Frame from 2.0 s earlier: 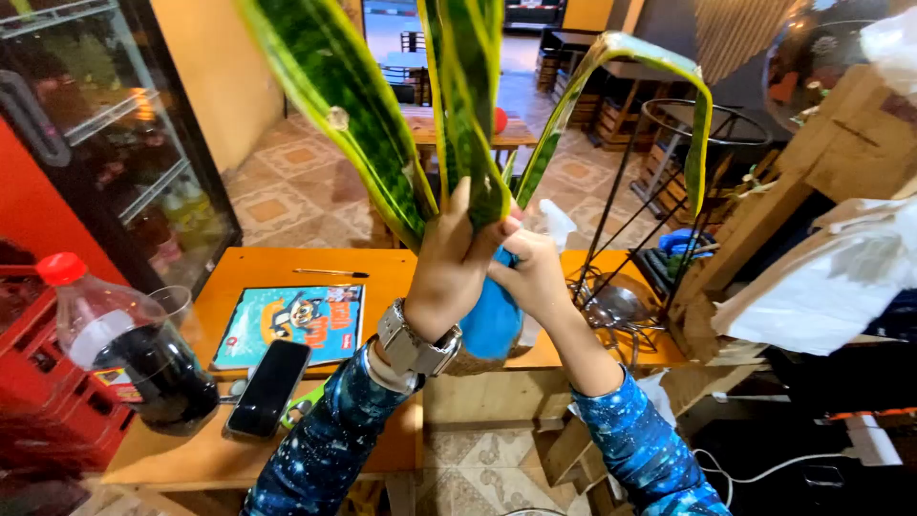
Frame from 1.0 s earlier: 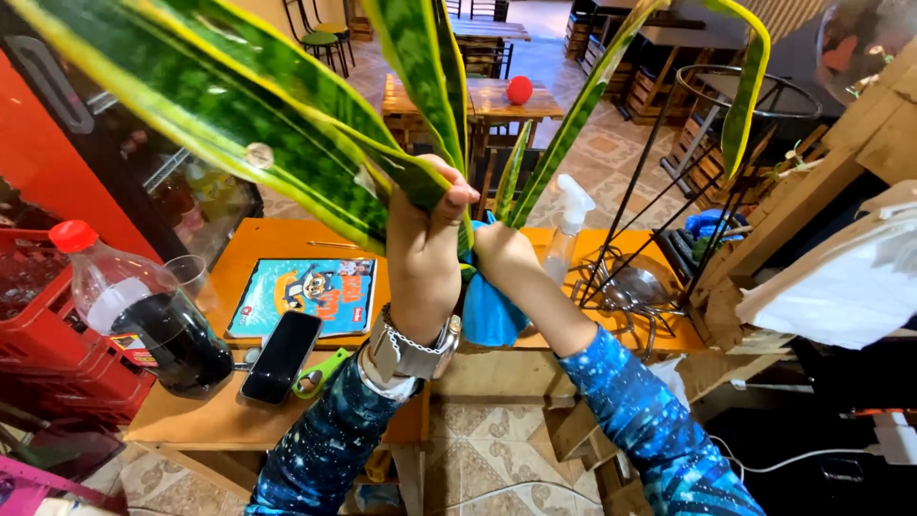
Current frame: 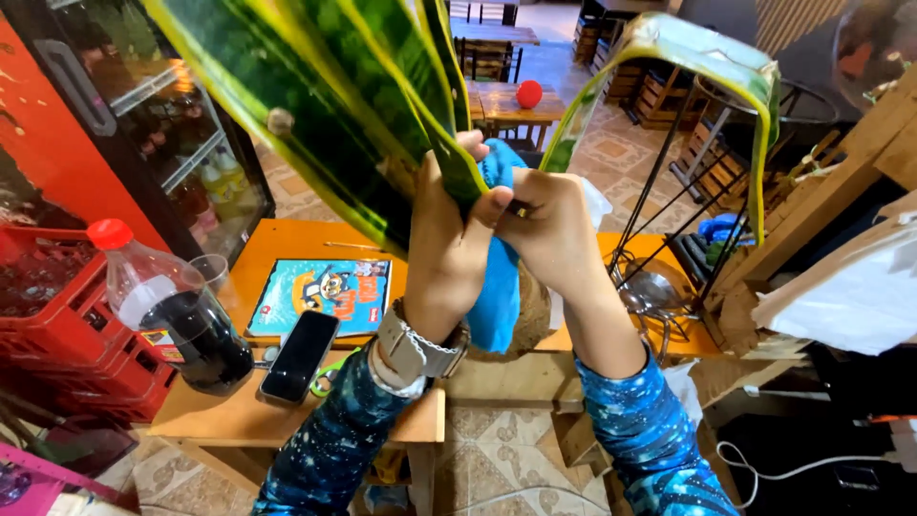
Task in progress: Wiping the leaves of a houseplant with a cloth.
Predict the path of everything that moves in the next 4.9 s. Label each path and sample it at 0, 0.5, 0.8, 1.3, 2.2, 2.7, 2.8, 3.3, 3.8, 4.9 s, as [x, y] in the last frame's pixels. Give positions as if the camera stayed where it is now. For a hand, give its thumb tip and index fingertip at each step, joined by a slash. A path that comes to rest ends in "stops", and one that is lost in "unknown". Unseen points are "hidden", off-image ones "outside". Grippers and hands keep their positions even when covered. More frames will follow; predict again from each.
blue cleaning cloth: [496, 280] [617, 274] [593, 329] [516, 308] [542, 197] [443, 79] [434, 75] [399, 153] [431, 181] [471, 267]
snake plant in a coir ball: [466, 208] [478, 245] [489, 251] [489, 254] [484, 230] [459, 235] [451, 231] [462, 225] [440, 233] [438, 216]
left hand: [498, 182]/[475, 148] [461, 323]/[419, 285] [509, 331]/[448, 292] [490, 315]/[459, 253] [462, 141]/[424, 156] [379, 142]/[354, 122] [381, 133]/[346, 106] [383, 142]/[353, 107] [400, 156]/[371, 131] [375, 151]/[356, 131]
right hand: [484, 210]/[497, 208] [635, 276]/[631, 257] [620, 288]/[612, 289] [532, 277]/[531, 273] [556, 199]/[564, 178] [465, 82]/[469, 55] [452, 79]/[457, 49] [376, 98]/[370, 76] [423, 187]/[431, 187] [467, 231]/[468, 230]

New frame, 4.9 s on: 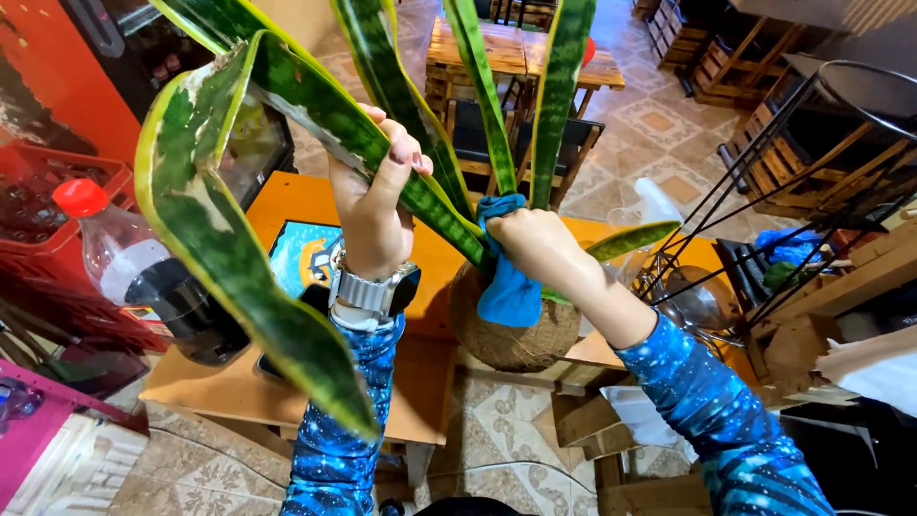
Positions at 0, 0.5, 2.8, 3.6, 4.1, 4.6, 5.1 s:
blue cleaning cloth: [507, 284] [482, 252] outside [616, 352] [490, 274] [489, 320] [485, 324]
snake plant in a coir ball: [484, 247] [450, 236] [486, 271] [510, 267] [477, 224] [492, 259] [486, 263]
left hand: [405, 150]/[378, 116] [419, 155]/[389, 58] [463, 151]/[452, 86] [480, 229]/[439, 177] [471, 244]/[466, 216] [465, 250]/[454, 222] [459, 250]/[453, 227]
right hand: [508, 239]/[508, 237] [474, 203]/[468, 193] outside [551, 235]/[533, 207] [496, 261]/[497, 248] [514, 282]/[515, 283] [511, 290]/[515, 290]

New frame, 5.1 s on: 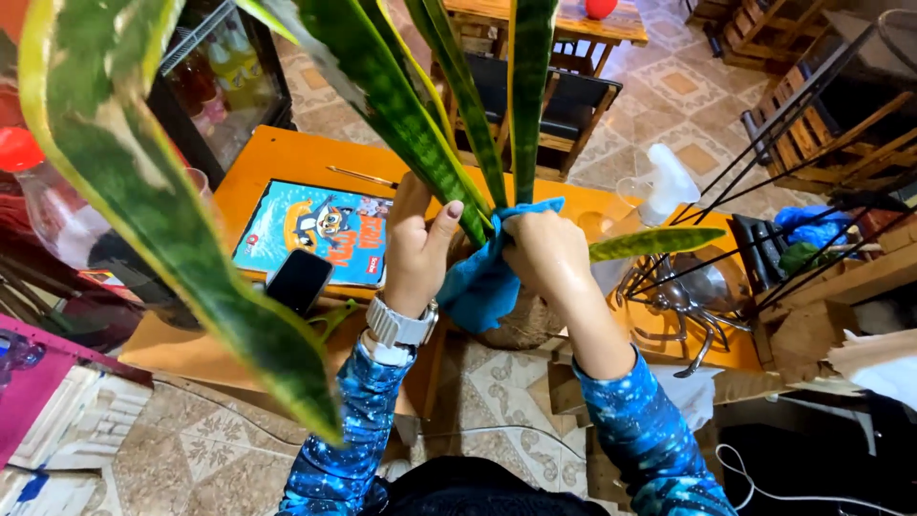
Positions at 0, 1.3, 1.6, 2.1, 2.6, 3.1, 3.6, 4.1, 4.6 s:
blue cleaning cloth: [484, 282] [716, 348] [615, 329] [631, 337] [559, 286] [504, 320] [520, 307] [561, 274] [504, 332]
snake plant in a coir ball: [487, 215] [517, 213] [510, 221] [504, 218] [498, 184] [497, 184] [500, 189] [493, 187] [492, 182]
left hand: [459, 199]/[453, 175] [499, 283]/[442, 245] [526, 294]/[454, 239] [475, 290]/[462, 223] [551, 268]/[566, 247] [549, 259]/[550, 248] [546, 260]/[545, 252] [544, 270]/[540, 264] [549, 265]/[543, 254]
right hand: [514, 248]/[518, 248] [597, 242]/[585, 250] [605, 279]/[590, 297] [582, 263]/[596, 262] [551, 267]/[556, 251] [506, 290]/[514, 286] [518, 275]/[526, 289] [533, 261]/[542, 253] [516, 284]/[513, 257]

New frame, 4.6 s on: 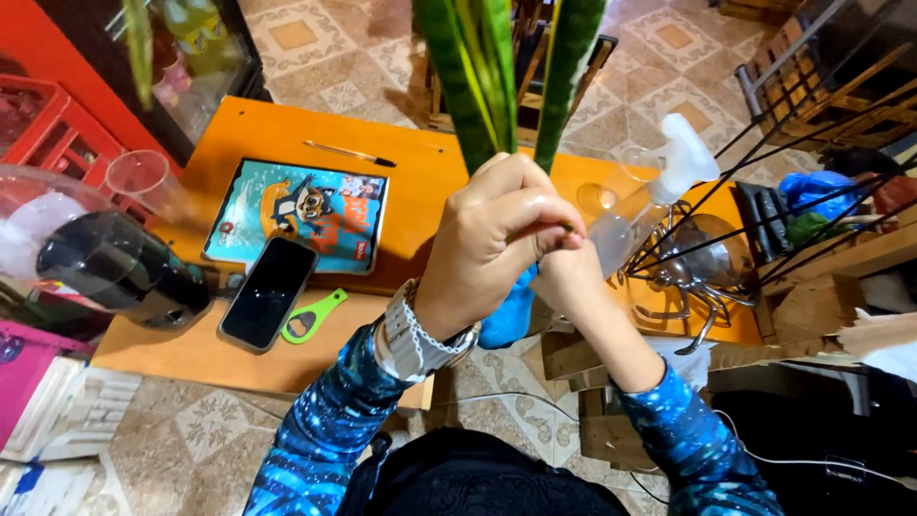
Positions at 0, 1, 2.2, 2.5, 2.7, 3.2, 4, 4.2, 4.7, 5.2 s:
blue cleaning cloth: [510, 308] [616, 257] [479, 361] [496, 378] [456, 364] [394, 295] [555, 150] [613, 162] [586, 254] [531, 262]
snake plant in a coir ball: [504, 146] [502, 158] [495, 214] [495, 214] [495, 214] [495, 214] [495, 214] [483, 177] [486, 169] [496, 183]
left hand: [572, 239]/[567, 227] [575, 271]/[607, 229] [414, 360]/[418, 332] [387, 361]/[404, 360] [385, 336]/[389, 343] [362, 263]/[401, 233] [504, 186]/[561, 131] [584, 212]/[626, 121] [585, 251]/[613, 202] [515, 263]/[529, 225]
right hand: [521, 257]/[518, 229] [591, 223]/[606, 205] [565, 398]/[523, 346] [551, 372]/[536, 342] [515, 386]/[520, 366] [503, 316]/[557, 263] [550, 282]/[610, 230] [600, 246]/[622, 238] [636, 230]/[649, 238] [639, 224]/[652, 236]

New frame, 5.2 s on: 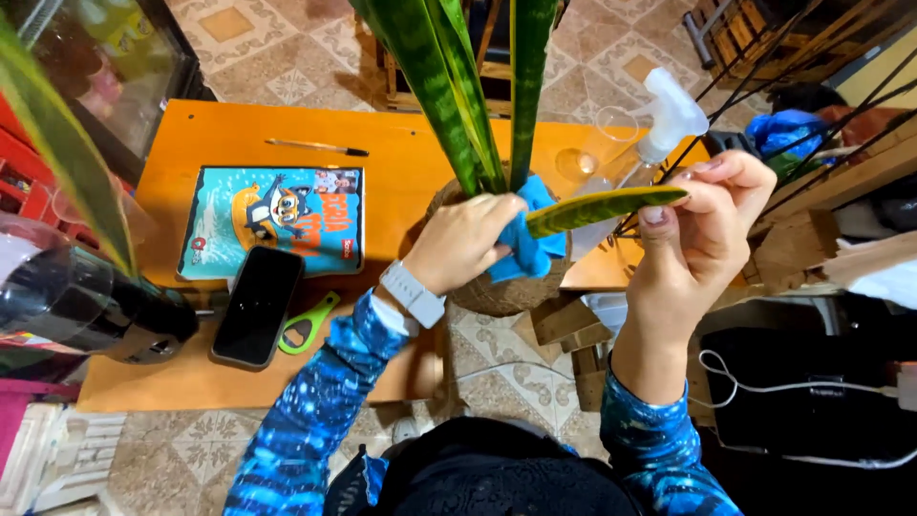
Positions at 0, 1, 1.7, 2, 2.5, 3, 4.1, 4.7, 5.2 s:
blue cleaning cloth: [527, 244] [594, 221] [526, 252] [516, 251] [514, 317] [664, 282] [580, 303] [540, 310] [554, 321]
snake plant in a coir ball: [497, 172] [488, 157] [494, 175] [500, 182] [518, 192] [518, 192] [516, 182] [517, 180] [506, 178]
left hand: [510, 247]/[521, 206] [602, 219]/[619, 139] [525, 241]/[536, 190] [510, 248]/[516, 208] [510, 329]/[479, 298] [546, 278]/[514, 237] [516, 264]/[447, 184] [510, 261]/[445, 178] [512, 304]/[496, 280]
right hand: [645, 195]/[656, 206] [623, 197]/[630, 196] [623, 188]/[637, 192] [623, 190]/[633, 197] [614, 347]/[587, 305] [697, 244]/[662, 224] [591, 306]/[569, 261] [556, 320]/[536, 279] [574, 313]/[557, 280]

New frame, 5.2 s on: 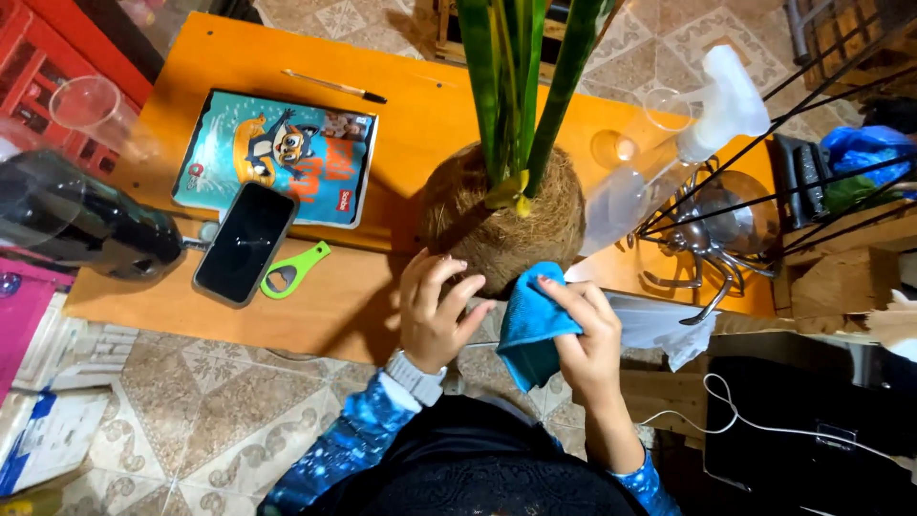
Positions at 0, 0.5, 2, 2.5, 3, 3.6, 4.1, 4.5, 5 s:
blue cleaning cloth: [533, 324] [617, 295] [748, 70] [623, 79] [536, 181] [526, 194] [678, 87] [561, 184] [521, 215]
snake plant in a coir ball: [512, 161] [512, 161] [555, 152] [530, 165] [527, 139] [532, 142] [509, 207] [533, 147] [506, 138]
left hand: [492, 296]/[478, 267] [481, 265]/[446, 229] outside [609, 1]/outside [622, 36]/outside [620, 39]/[615, 0] [627, 47]/outside [623, 57]/[616, 5] [613, 48]/outside
right hand: [557, 320]/[546, 281] [653, 274]/[648, 236] [878, 71]/outside [623, 44]/outside [532, 161]/[545, 112] [525, 167]/[527, 136] [661, 28]/outside [550, 158]/[555, 133] [508, 209]/[512, 175]

